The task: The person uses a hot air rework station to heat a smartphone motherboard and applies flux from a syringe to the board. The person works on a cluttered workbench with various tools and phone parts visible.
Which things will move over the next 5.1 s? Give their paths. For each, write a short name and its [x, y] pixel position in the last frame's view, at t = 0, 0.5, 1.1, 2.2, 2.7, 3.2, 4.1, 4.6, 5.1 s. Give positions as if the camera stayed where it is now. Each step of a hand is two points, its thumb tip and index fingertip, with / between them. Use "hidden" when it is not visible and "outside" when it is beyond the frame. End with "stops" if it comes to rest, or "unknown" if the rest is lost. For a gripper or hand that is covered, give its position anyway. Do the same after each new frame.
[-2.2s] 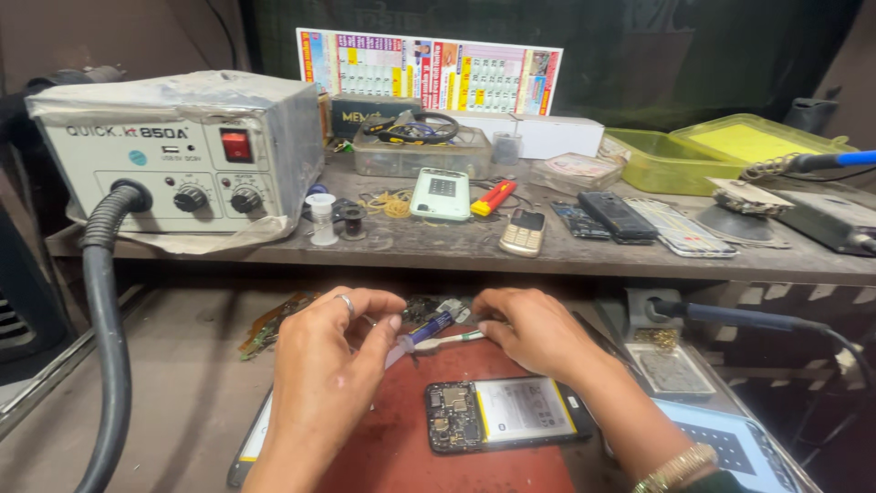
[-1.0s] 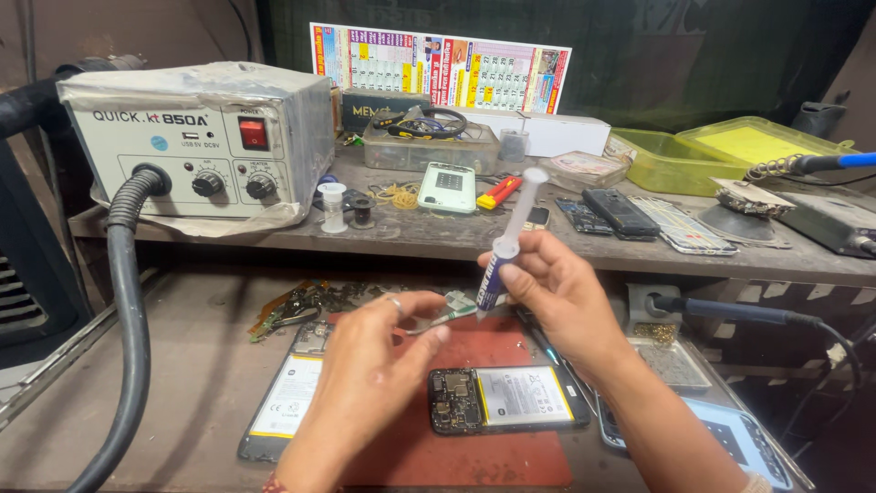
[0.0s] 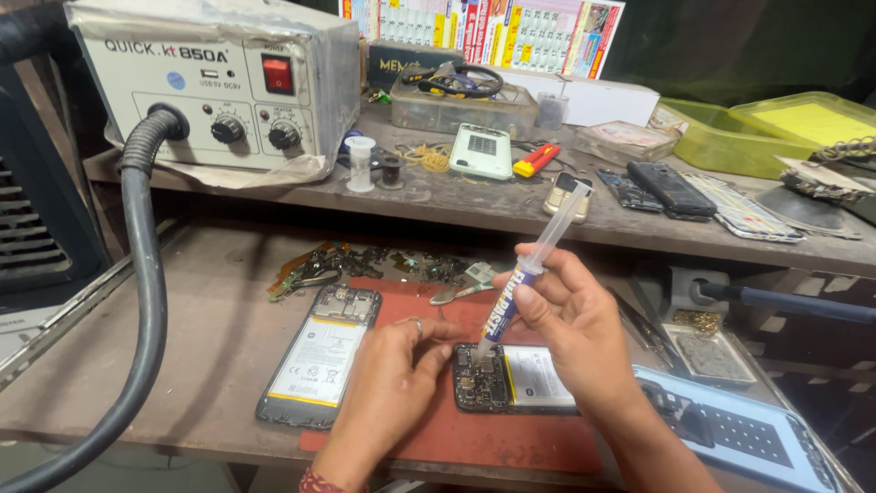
flux paste syringe with blue label: [527, 271] [503, 279] [499, 283] [493, 280] [494, 277] [510, 274] stops
left hand: [444, 346]/[454, 332] [450, 353]/[461, 333] [451, 354]/[462, 337] [452, 355]/[460, 342] [452, 356]/[462, 342] [455, 356]/[461, 344] [460, 358]/[459, 359] stops
right hand: [518, 290]/[518, 251] [505, 303]/[505, 264] [502, 307]/[503, 267] [496, 301]/[504, 264] [499, 303]/[506, 256] [512, 297]/[523, 254] stops

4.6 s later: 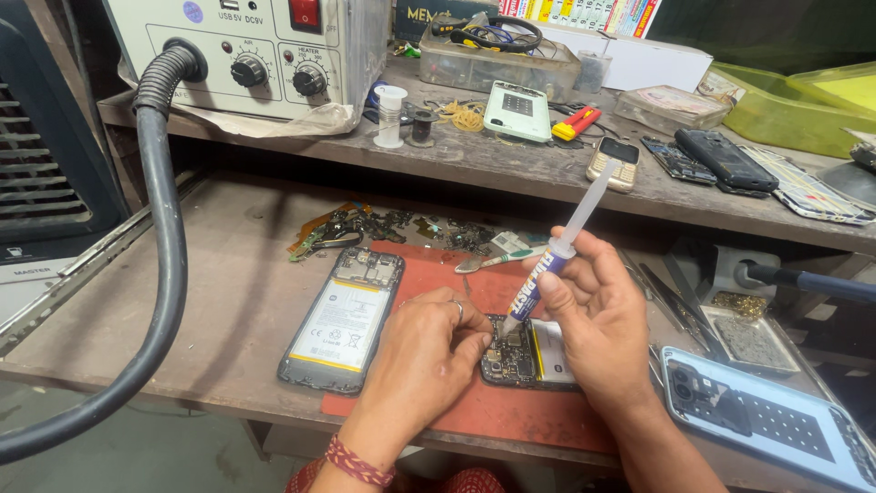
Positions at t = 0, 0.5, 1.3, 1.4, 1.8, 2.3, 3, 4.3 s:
flux paste syringe with blue label: [560, 251] [559, 251] [569, 251] [565, 253] [561, 254] [567, 252] [570, 251] [595, 259]
right hand: [544, 277]/[556, 232] [542, 278]/[554, 233] [548, 281]/[563, 236] [544, 282]/[559, 236] [541, 282]/[554, 236] [545, 282]/[560, 235] [549, 278]/[575, 230] [562, 282]/[714, 213]

